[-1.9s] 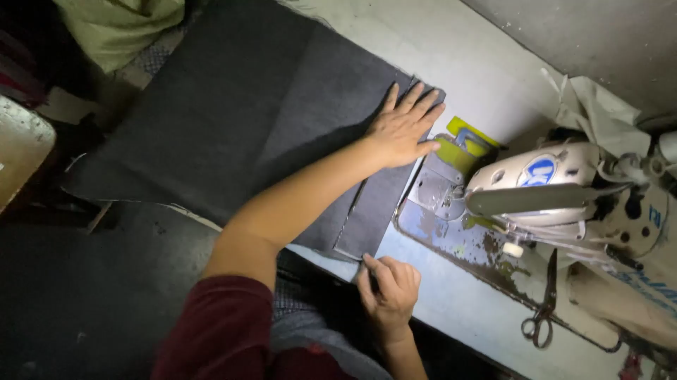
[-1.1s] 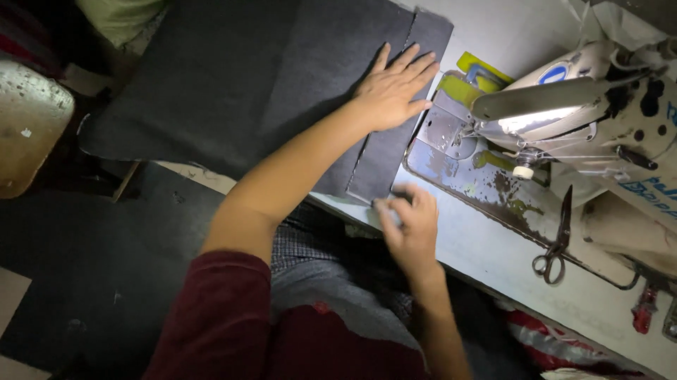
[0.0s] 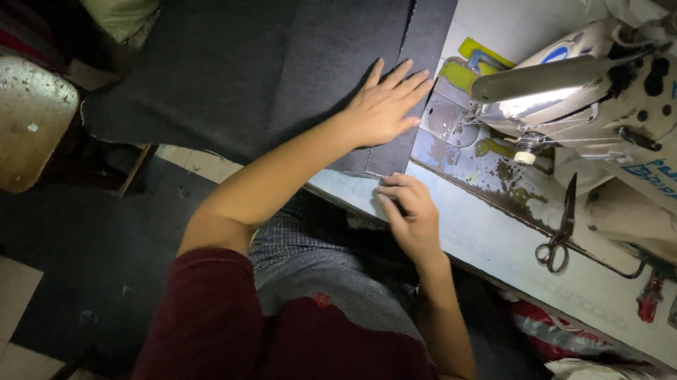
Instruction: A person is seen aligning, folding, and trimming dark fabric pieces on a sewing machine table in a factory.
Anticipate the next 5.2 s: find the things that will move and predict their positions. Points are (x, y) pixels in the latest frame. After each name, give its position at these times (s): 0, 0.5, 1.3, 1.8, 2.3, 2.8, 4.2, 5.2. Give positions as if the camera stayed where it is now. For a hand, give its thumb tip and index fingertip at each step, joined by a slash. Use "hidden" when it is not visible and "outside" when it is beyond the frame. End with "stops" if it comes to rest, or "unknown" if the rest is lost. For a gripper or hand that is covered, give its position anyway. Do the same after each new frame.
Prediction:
dark denim fabric: (277, 61) (278, 64) (275, 60) (268, 66) (262, 65) (252, 63) (256, 59) (268, 67)
left hand: (420, 121)/(432, 81) (415, 122)/(430, 94) (445, 72)/(457, 36) (454, 18)/outside outside outside outside (460, 51)/(468, 10)
right hand: (383, 197)/(379, 192) (396, 179)/(394, 170) (397, 176)/(396, 167) (393, 172)/(392, 165) (394, 177)/(392, 167) (391, 174)/(389, 164) (392, 169)/(389, 161) (393, 184)/(392, 182)

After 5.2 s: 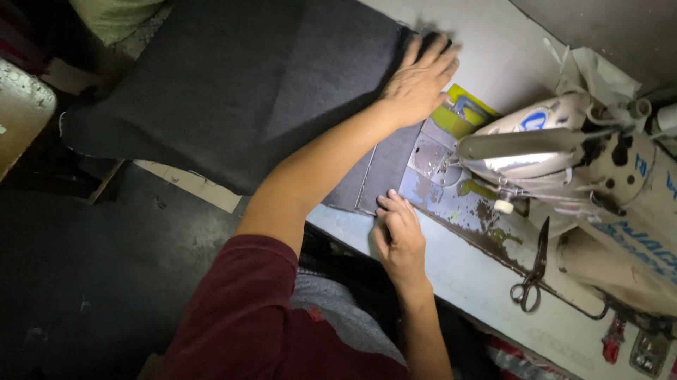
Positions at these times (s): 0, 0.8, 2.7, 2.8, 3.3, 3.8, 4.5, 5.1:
dark denim fabric: (264, 97) (268, 102) (200, 20) (196, 18) (185, 22) (184, 22) (216, 24) (277, 118)
left hand: (448, 98)/(458, 61) (434, 126)/(445, 98) (121, 45)/(137, 47) (137, 58)/(132, 39) (135, 70)/(119, 42) (133, 71)/(120, 46) (249, 67)/(251, 36) (387, 183)/(403, 161)
right hand: (380, 221)/(379, 219) (379, 203)/(383, 187) (216, 111)/(210, 98) (208, 114)/(201, 101) (197, 117)/(186, 105) (198, 118)/(187, 106) (252, 137)/(242, 125) (360, 260)/(358, 251)

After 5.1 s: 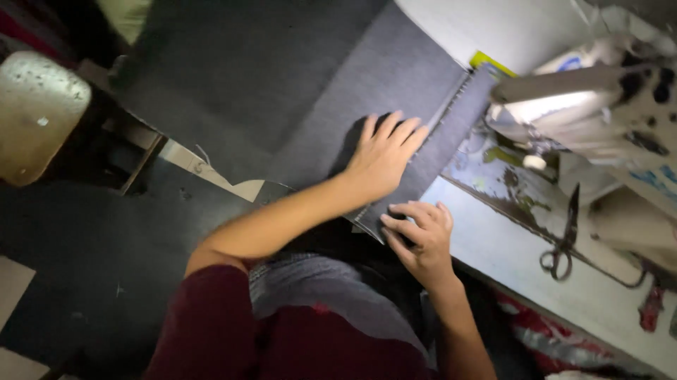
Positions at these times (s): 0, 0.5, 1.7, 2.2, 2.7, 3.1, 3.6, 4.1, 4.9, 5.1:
dark denim fabric: (301, 95) (321, 97) (310, 85) (315, 75) (309, 74) (312, 75) (308, 78) stops
left hand: (409, 158)/(425, 134) (479, 112)/(463, 78) (445, 96)/(464, 81) (465, 87)/(475, 63) (464, 51)/(460, 51) (469, 51)/(467, 37) (472, 66)/(485, 59) (484, 92)/(490, 58) (451, 151)/(463, 109) (450, 151)/(460, 109)
right hand: (384, 232)/(382, 222) (389, 231)/(387, 224) (391, 207)/(391, 201) (400, 194)/(400, 189) (394, 199)/(395, 194) (394, 197)/(393, 191) (393, 198)/(392, 192) (406, 191)/(406, 188) (415, 218)/(405, 200) (524, 245)/(523, 230)

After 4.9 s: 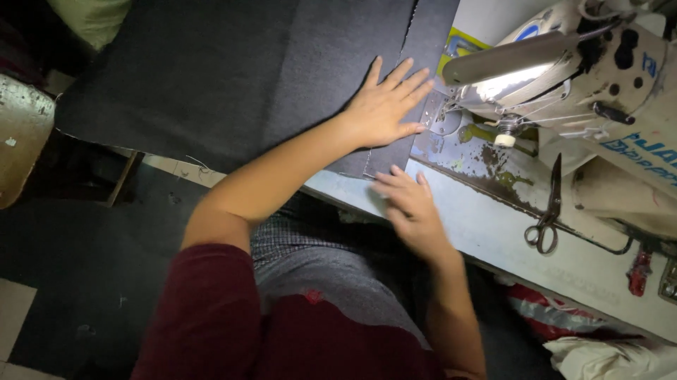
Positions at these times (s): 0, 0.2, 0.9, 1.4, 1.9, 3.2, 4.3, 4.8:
dark denim fabric: (264, 63) (260, 67) (260, 82) (264, 93) (267, 90) (268, 96) (274, 77) (300, 45)
metal tailor scissors: (550, 213) (550, 213) (515, 270) (391, 246) (392, 208) (418, 200) (404, 151) (405, 144)
left hand: (425, 129)/(433, 82) (423, 129)/(430, 83) (396, 158)/(402, 135) (399, 154)/(411, 121) (399, 151)/(413, 119) (347, 201)/(365, 181) (348, 190)/(378, 167) (328, 128)/(356, 122)
right hand: (393, 204)/(380, 187) (508, 219)/(505, 203) (493, 291)/(499, 292) (413, 280)/(387, 280) (421, 241)/(383, 246) (406, 232)/(424, 240) (401, 185)/(425, 192) (397, 171)/(424, 182)

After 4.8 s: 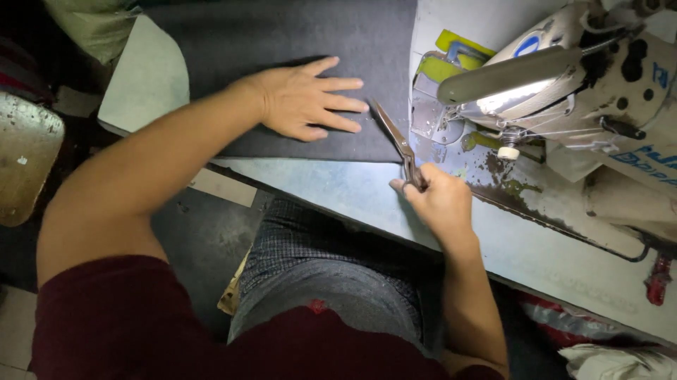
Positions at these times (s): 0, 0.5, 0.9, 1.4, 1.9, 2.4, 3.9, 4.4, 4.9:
dark denim fabric: (296, 58) (300, 75) (298, 101) (300, 106) (302, 108) (302, 108) (337, 13) (283, 91) (280, 84)
metal tailor scissors: (406, 154) (461, 184) (454, 219) (438, 216) (420, 208) (423, 206) (580, 225) stops
left hand: (327, 141)/(356, 133) (389, 158)/(396, 142) (374, 188)/(390, 172) (374, 186)/(389, 170) (354, 163)/(389, 170) (354, 163)/(388, 169) (339, 35)/(344, 9) (349, 153)/(352, 123) (377, 143)/(384, 107)
right hand: (399, 181)/(427, 192) (445, 217)/(465, 224) (457, 258)/(483, 256) (446, 253)/(483, 245) (439, 243)/(463, 226) (438, 239)/(464, 226) (540, 254)/(541, 247) (418, 200)/(430, 177) (386, 187)/(388, 180)

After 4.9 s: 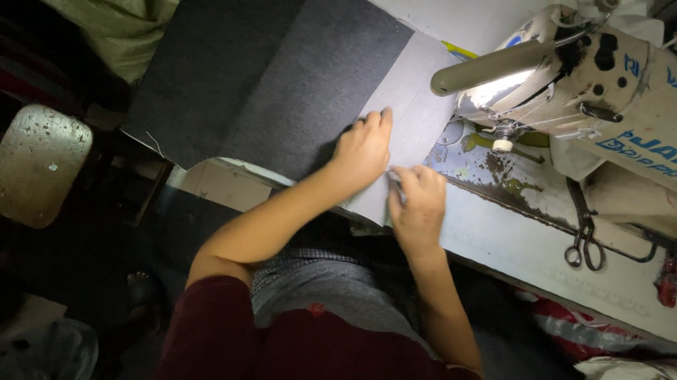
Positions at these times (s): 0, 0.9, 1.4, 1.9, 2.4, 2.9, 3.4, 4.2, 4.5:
dark denim fabric: (291, 90) (261, 73) (271, 95) (275, 106) (283, 97) (289, 97) stops
left hand: (380, 144)/(386, 111) (347, 142)/(379, 109) (386, 168)/(405, 140) (410, 153)/(412, 135) (425, 130)/(422, 119) (422, 170)/(430, 149) (418, 175)/(437, 143) (423, 169)/(440, 135) (424, 169)/(441, 134)
right hand: (388, 181)/(390, 174) (367, 77)/(364, 65) (430, 134)/(442, 103) (402, 195)/(406, 190) (426, 154)/(435, 140) (434, 154)/(435, 140) (463, 137)/(445, 134) (464, 135)/(448, 129) (462, 135)/(448, 127)

